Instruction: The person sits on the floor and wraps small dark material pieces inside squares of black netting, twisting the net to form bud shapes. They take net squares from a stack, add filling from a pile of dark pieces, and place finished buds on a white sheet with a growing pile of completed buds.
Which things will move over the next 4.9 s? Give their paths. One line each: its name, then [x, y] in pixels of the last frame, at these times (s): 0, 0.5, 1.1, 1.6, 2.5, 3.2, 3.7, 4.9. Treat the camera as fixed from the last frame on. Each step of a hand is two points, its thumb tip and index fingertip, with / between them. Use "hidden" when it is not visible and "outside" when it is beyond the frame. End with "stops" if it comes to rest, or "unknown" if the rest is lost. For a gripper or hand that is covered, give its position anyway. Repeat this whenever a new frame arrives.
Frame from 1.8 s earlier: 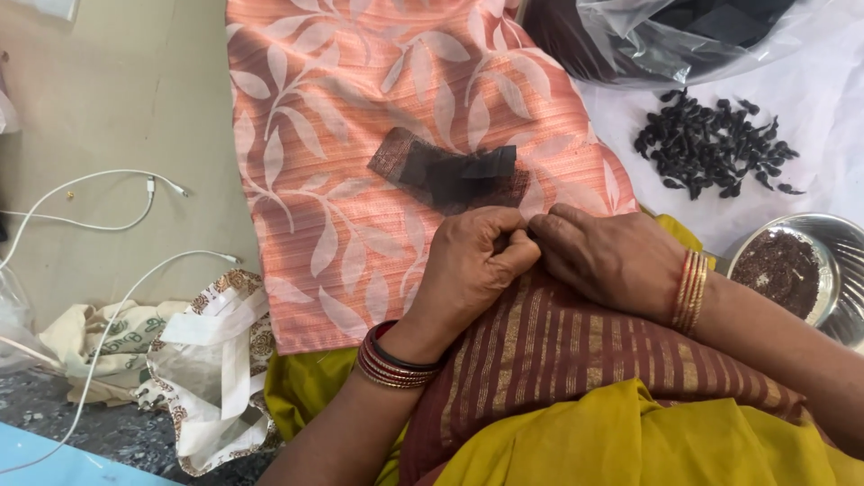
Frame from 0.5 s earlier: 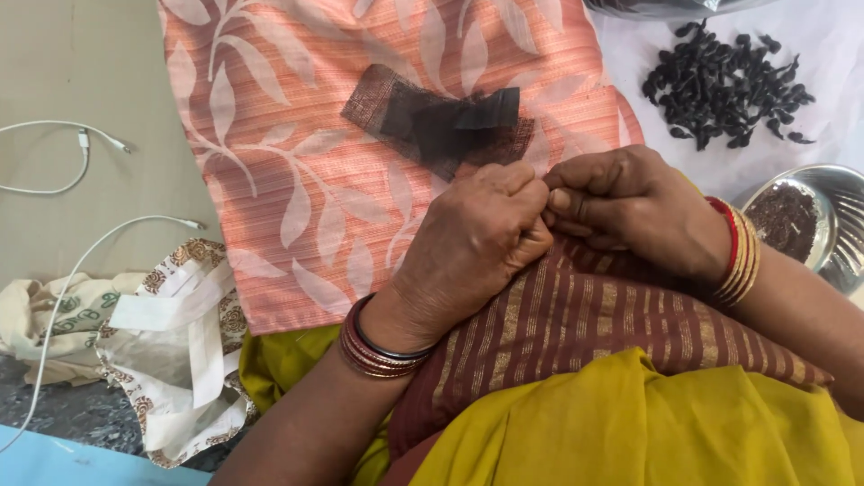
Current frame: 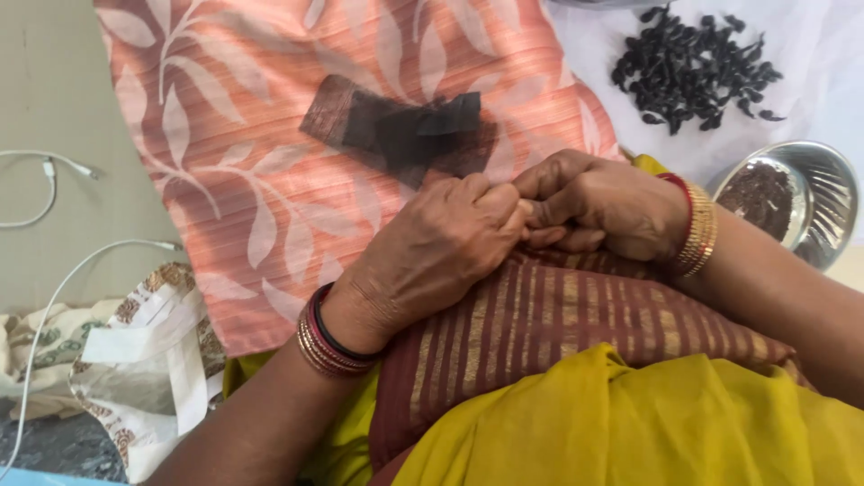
twisted black net bud: hidden [559, 151] [759, 56] [767, 70] hidden [801, 75] stops
black netting square: hidden hidden hidden hidden hidden [422, 146] [452, 148] [470, 183]
left hand: [514, 220]/[507, 207] [497, 179]/[492, 152] [483, 189]/[465, 157] [485, 190]/[467, 155] [387, 137]/[385, 125] [380, 146]/[383, 135] [437, 153]/[440, 137] [478, 203]/[466, 168]
right hand: [524, 216]/[527, 235] [564, 163]/[563, 198] [750, 75]/[736, 67] [770, 74]/[769, 66] [774, 42]/[769, 31] [466, 113]/[460, 100] [485, 145]/[466, 136] [488, 184]/[490, 171]

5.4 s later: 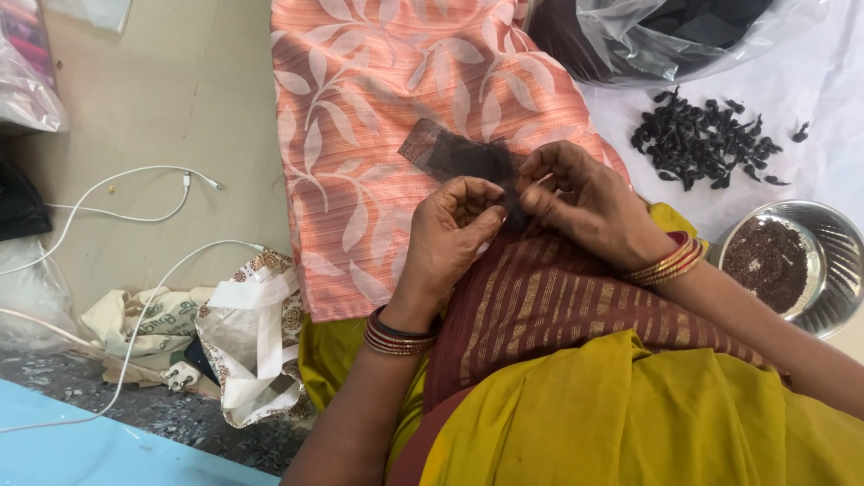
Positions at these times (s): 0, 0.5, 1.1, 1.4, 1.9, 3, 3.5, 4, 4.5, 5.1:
black netting square: [513, 205] [508, 203] [519, 195] [531, 204] [510, 211] [524, 191] [526, 188] [525, 188] [518, 211] [515, 210]
left hand: [501, 211]/[502, 195] [513, 201]/[503, 202] [512, 203]/[498, 180] [517, 227]/[505, 191] [518, 228]/[517, 214] [506, 208]/[506, 199] [508, 208]/[509, 204] [501, 189]/[496, 175] [504, 199]/[509, 200] [513, 207]/[518, 206]
right hand: [529, 196]/[528, 176] [520, 213]/[509, 186] [521, 220]/[517, 163] [538, 191]/[529, 189] [519, 202]/[523, 193] [549, 178]/[544, 186] [555, 169]/[551, 180] [554, 169]/[545, 176] [548, 198]/[548, 193] [715, 260]/[753, 226]

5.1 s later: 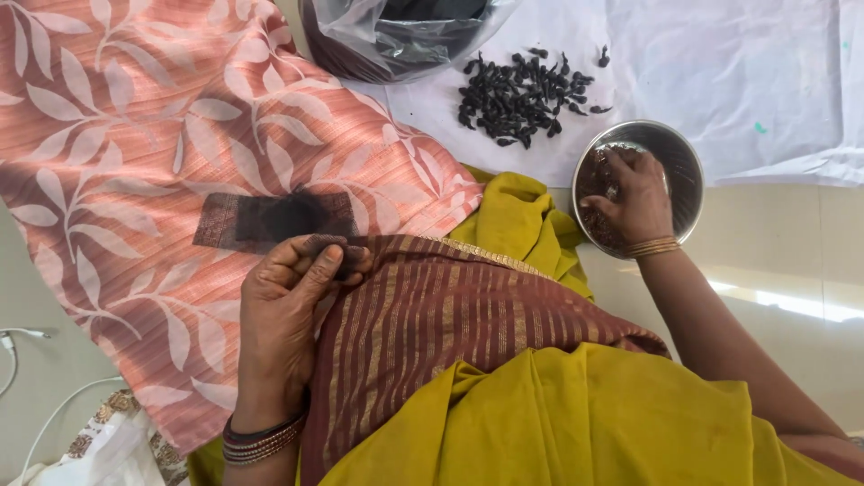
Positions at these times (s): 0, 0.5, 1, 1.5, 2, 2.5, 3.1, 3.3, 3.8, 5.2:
black netting square: [337, 251] [331, 249] [365, 229] [339, 242] [349, 245] [356, 237] [365, 231] [365, 231] [359, 237] [360, 250]
left hand: [333, 250]/[340, 245] [324, 247]/[336, 237] [350, 245]/[360, 227] [350, 265]/[354, 231] [349, 261]/[353, 229] [336, 259]/[344, 225] [343, 253]/[350, 226] [343, 251]/[352, 226] [351, 250]/[361, 226] [352, 243]/[362, 236]
right hand: [584, 198]/[603, 155] [585, 179]/[586, 175] [440, 191]/[442, 195] [352, 244]/[353, 239] [354, 254]/[365, 237] [476, 146]/[486, 151] [618, 183]/[617, 184] [607, 158]/[612, 159] [365, 237]/[379, 226] [381, 243]/[374, 234]

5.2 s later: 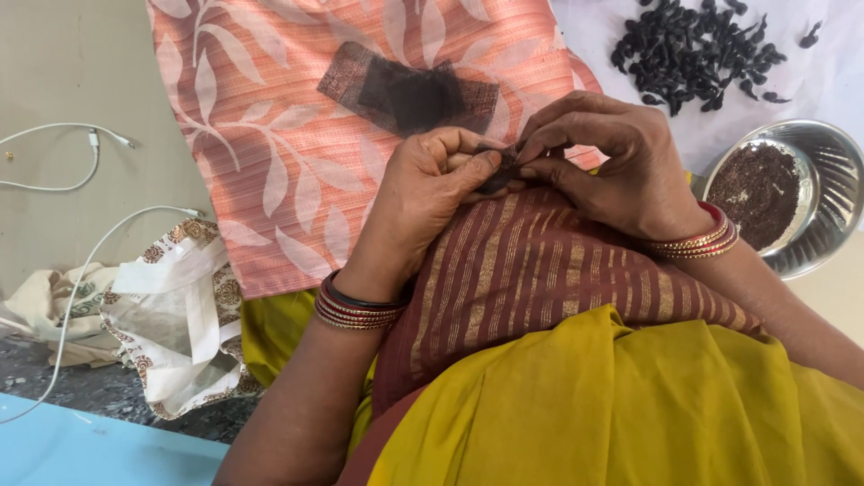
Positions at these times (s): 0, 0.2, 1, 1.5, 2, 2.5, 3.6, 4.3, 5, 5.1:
black netting square: [501, 166] [494, 160] [503, 156] [510, 163] [500, 170] [508, 155] [510, 149] [520, 162] [496, 150] [493, 153]
left hand: [495, 156]/[504, 153] [499, 154]/[500, 154] [504, 163]/[509, 153] [505, 166]/[506, 149] [497, 153]/[489, 136] [501, 143]/[496, 122] [505, 159]/[509, 141] [513, 179]/[499, 122] [484, 158]/[486, 144] [482, 158]/[487, 148]
right hand: [530, 165]/[530, 152] [527, 169]/[518, 156] [526, 160]/[523, 147] [527, 157]/[514, 126] [527, 158]/[523, 147] [534, 154]/[534, 140] [529, 158]/[528, 135] [516, 194]/[491, 143] [511, 155]/[508, 138] [514, 157]/[505, 141]

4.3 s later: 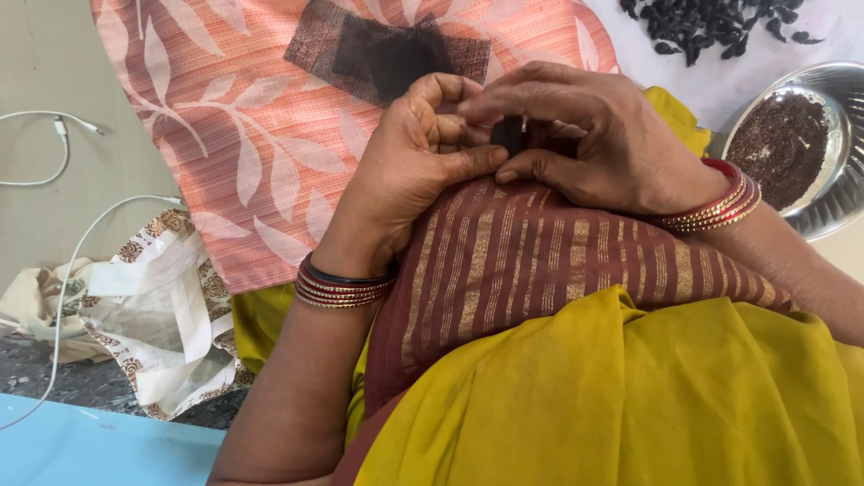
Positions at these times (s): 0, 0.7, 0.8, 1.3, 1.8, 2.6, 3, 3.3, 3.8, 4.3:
black netting square: [509, 134] [481, 122] [478, 125] [490, 150] [506, 129] [501, 139] [509, 125] [492, 111] [485, 122] [499, 138]
left hand: [502, 152]/[485, 90] [468, 131]/[470, 116] [466, 132]/[471, 120] [474, 143]/[463, 133] [488, 140]/[485, 130] [489, 134]/[475, 126] [490, 133]/[497, 118] [475, 115]/[484, 99] [485, 121]/[465, 84] [494, 132]/[466, 95]
right hand: [505, 170]/[474, 115] [498, 127]/[494, 108] [501, 129]/[490, 111] [527, 163]/[488, 121] [531, 97]/[544, 137] [522, 167]/[511, 126] [534, 100]/[545, 140] [512, 107]/[506, 139] [521, 157]/[474, 113] [505, 123]/[503, 111]

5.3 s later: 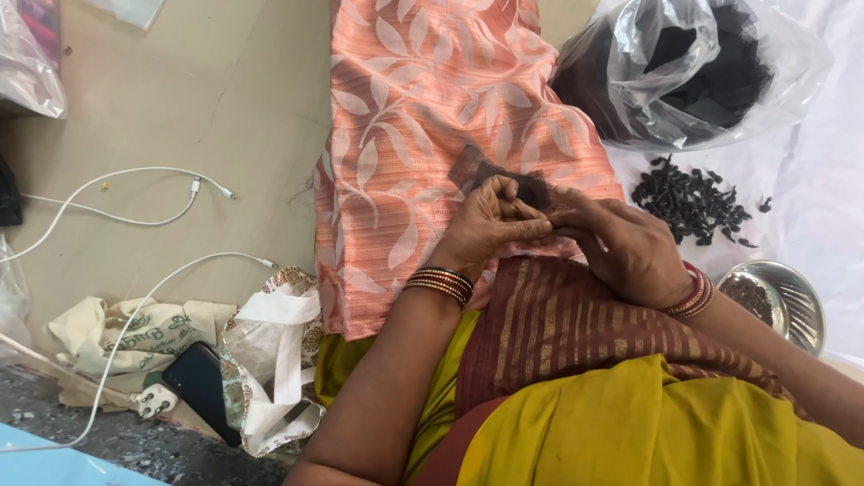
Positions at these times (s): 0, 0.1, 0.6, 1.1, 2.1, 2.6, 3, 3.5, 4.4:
black netting square: [552, 225] [555, 230] [563, 241] [553, 219] [559, 227] [555, 231] [533, 220] [545, 237] [553, 235]
left hand: [538, 217]/[514, 194] [544, 221]/[518, 196] [556, 232]/[534, 204] [534, 212]/[513, 199] [553, 223]/[536, 205] [542, 222]/[519, 200] [528, 208]/[505, 197] [536, 226]/[512, 199] [547, 234]/[550, 245]
right hand: [566, 238]/[564, 189] [569, 228]/[578, 177] [577, 231]/[575, 207] [581, 234]/[576, 182] [570, 225]/[596, 172] [566, 235]/[569, 196] [573, 243]/[543, 205] [569, 246]/[551, 213] [572, 258]/[560, 236]

